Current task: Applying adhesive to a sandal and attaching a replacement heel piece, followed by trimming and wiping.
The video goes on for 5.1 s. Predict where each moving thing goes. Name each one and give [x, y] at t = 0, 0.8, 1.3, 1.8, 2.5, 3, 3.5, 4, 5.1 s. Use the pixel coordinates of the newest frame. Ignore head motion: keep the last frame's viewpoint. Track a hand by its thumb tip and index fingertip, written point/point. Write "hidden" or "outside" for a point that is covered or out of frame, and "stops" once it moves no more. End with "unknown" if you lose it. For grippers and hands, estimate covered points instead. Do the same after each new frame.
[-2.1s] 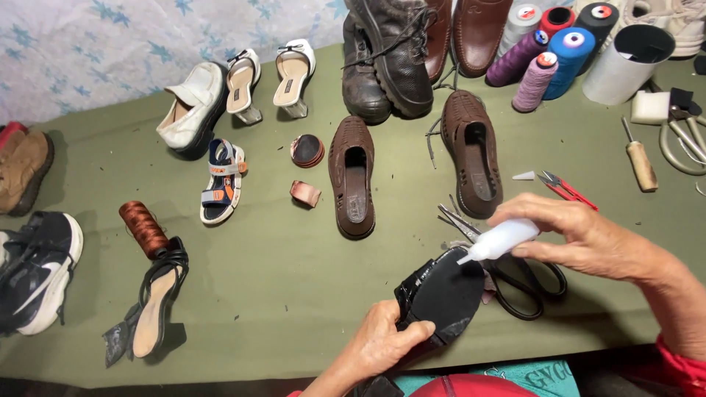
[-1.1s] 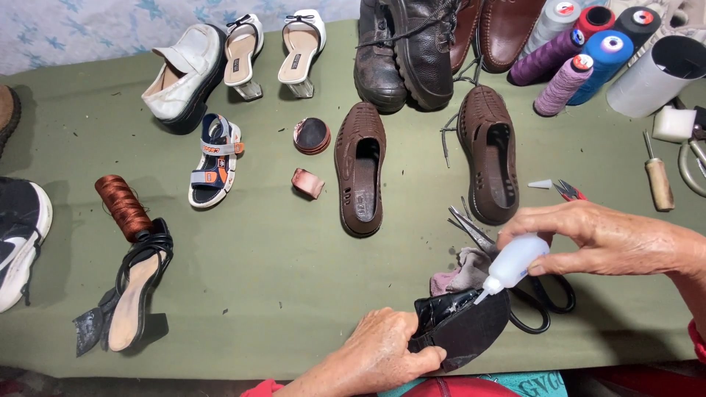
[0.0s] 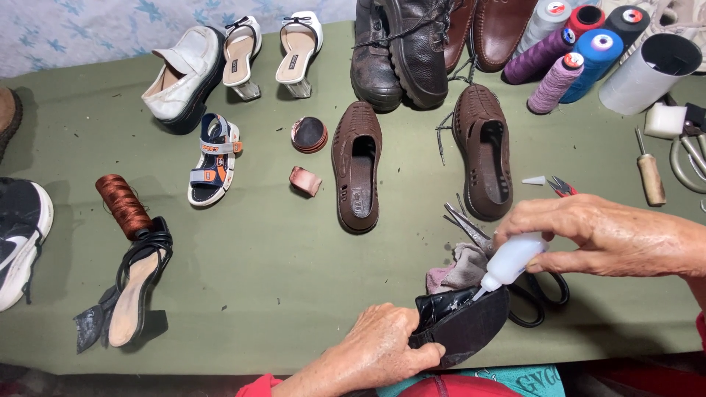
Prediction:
black heeled mule sandal: [457, 328] [458, 328] [456, 327] [450, 320] [441, 315] [441, 314] [437, 313] [429, 300] [400, 275]
white plastic glue bottle: [512, 260] [489, 272] [489, 273] [516, 255] [529, 243] [522, 246] [519, 245] [568, 158] [578, 115]
left hand: [437, 350]/[391, 341] [438, 345]/[395, 343] [434, 345]/[393, 343] [432, 340]/[387, 339] [426, 340]/[378, 335] [424, 339]/[377, 333] [421, 339]/[375, 333] [415, 319]/[402, 325] [400, 281]/[412, 275]
right hand: [526, 269]/[499, 253] [504, 279]/[479, 266] [501, 281]/[473, 265] [526, 263]/[500, 248] [527, 254]/[504, 234] [519, 256]/[494, 240] [518, 255]/[492, 240] [565, 172]/[566, 150] [556, 128]/[581, 120]

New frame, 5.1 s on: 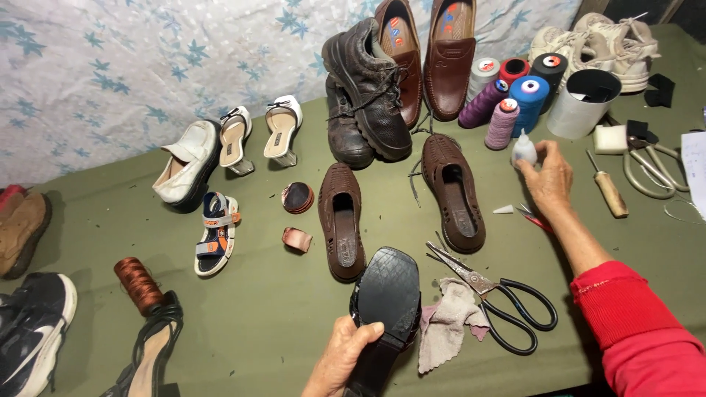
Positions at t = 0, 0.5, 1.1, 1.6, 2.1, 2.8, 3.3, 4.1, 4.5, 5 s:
black heeled mule sandal: [385, 320] [386, 320] [394, 337] [380, 339] [377, 341] [387, 343] [382, 333] [382, 327] [379, 336] [336, 323]
left hand: [385, 325]/[397, 318] [383, 320]/[371, 323] [394, 332]/[366, 345] [375, 322]/[357, 337] [370, 321]/[388, 320] [388, 330]/[378, 344] [389, 335]/[374, 355] [388, 331]/[384, 345] [377, 320]/[385, 318] [324, 312]/[316, 326]
right hand: [516, 161]/[536, 151] [541, 167]/[564, 142] [412, 273]/[396, 274] [394, 340]/[390, 320] [433, 319]/[407, 312] [400, 317]/[379, 307] [394, 298]/[371, 294] [399, 284]/[375, 275] [392, 280]/[370, 272] [375, 300]/[341, 287]

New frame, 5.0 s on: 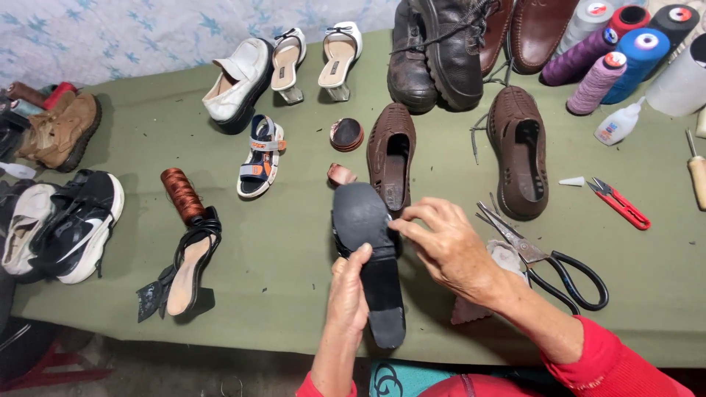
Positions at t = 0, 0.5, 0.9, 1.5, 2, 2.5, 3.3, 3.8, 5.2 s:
black heeled mule sandal: [375, 260] [320, 261] [293, 208] [293, 186] [329, 247] [363, 290] [406, 293] [394, 260] [406, 253]
pink and grey cloth: [480, 300] [480, 300] [480, 300] [480, 300] [480, 300] [478, 289] [503, 245] [466, 271] [493, 274]
left hand: [366, 247]/[355, 260] [310, 251]/[308, 254] [289, 191]/[292, 195] [289, 170]/[290, 170] [326, 234]/[301, 257] [360, 281]/[368, 279] [400, 278]/[380, 296] [385, 239]/[400, 228] [400, 235]/[403, 224]
right hand: [424, 243]/[394, 224] [430, 228]/[411, 217] [463, 250]/[443, 240] [520, 233]/[507, 217] [505, 258]/[493, 244] [479, 300]/[469, 279] [482, 227]/[482, 214] [458, 274]/[448, 251] [621, 151]/[661, 133]

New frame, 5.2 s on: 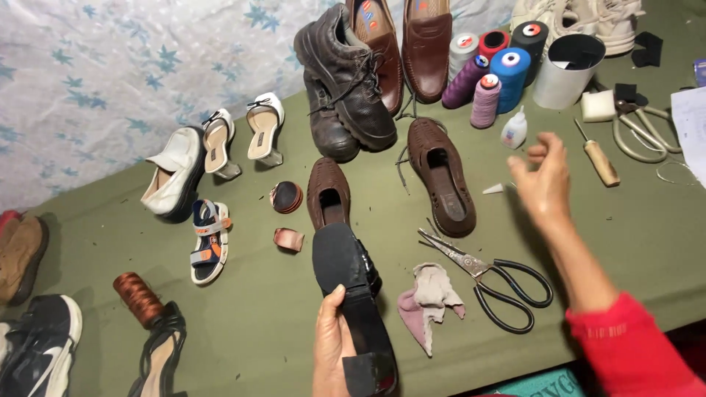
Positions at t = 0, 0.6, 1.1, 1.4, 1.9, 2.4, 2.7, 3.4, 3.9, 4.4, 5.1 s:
black heeled mule sandal: [355, 304] [358, 301] [361, 308] [362, 317] [347, 324] [351, 320] [354, 315] [343, 329] [332, 336] [263, 280] [247, 227]
left hand: [344, 288]/[347, 276] [339, 279]/[359, 272] [352, 297]/[340, 324] [355, 308]/[331, 338] [359, 321]/[351, 349] [362, 319]/[361, 328] [366, 313]/[363, 321] [332, 322]/[311, 343] [318, 322]/[319, 319] [268, 279]/[258, 311] [245, 243]/[249, 244]
right hand: [514, 159]/[539, 136] [508, 143]/[533, 127] [431, 232]/[418, 216] [364, 284]/[347, 280] [352, 297]/[324, 285] [364, 303]/[330, 290] [359, 313]/[335, 295] [421, 250]/[394, 232] [424, 272]/[408, 256] [443, 279]/[426, 264] [442, 278]/[425, 264]

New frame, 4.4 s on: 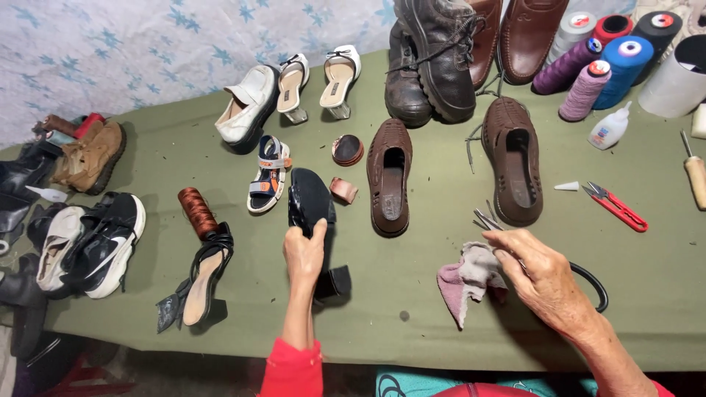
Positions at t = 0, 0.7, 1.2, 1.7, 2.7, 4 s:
black heeled mule sandal: [316, 221] [304, 173] [303, 168] [302, 167] [303, 194] [303, 194]
pink and grey cloth: [469, 279] [469, 279] [469, 279] [469, 279] [458, 282] [483, 235]
left hand: [321, 221]/[305, 247] [299, 187]/[303, 189] [299, 181]/[300, 182] [304, 182]/[303, 182] [259, 235]/[256, 224] [423, 185]/[405, 174]
right hand: [502, 255]/[487, 238] [500, 255]/[485, 237] [501, 251]/[488, 235] [502, 248]/[487, 230] [474, 279]/[467, 280] [495, 223]/[488, 205]

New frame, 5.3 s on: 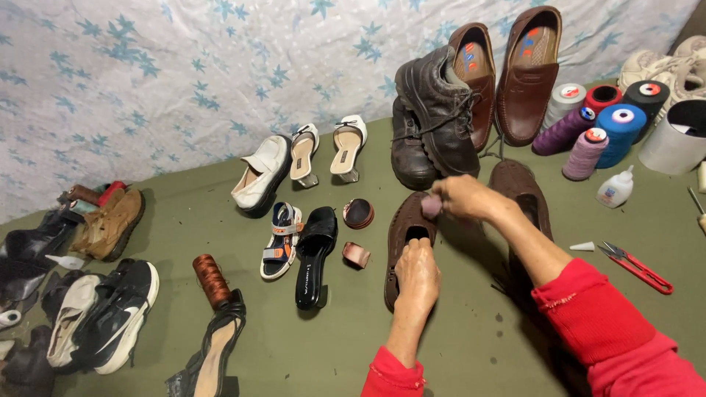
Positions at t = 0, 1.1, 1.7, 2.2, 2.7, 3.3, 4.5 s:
pink and grey cloth: [432, 206] [366, 265] [436, 201] [430, 277] [444, 304] [429, 279] [451, 340]
left hand: [425, 267]/[427, 254] [434, 272]/[423, 252] [423, 278]/[420, 263] [408, 261]/[414, 252] [405, 260]/[411, 252] [419, 241]/[422, 249] [436, 328]/[442, 330]
right hand: [445, 208]/[435, 204] [374, 273]/[373, 280] [441, 203]/[438, 189] [424, 272]/[420, 262] [444, 291]/[425, 283] [424, 299]/[431, 266] [468, 340]/[446, 328]

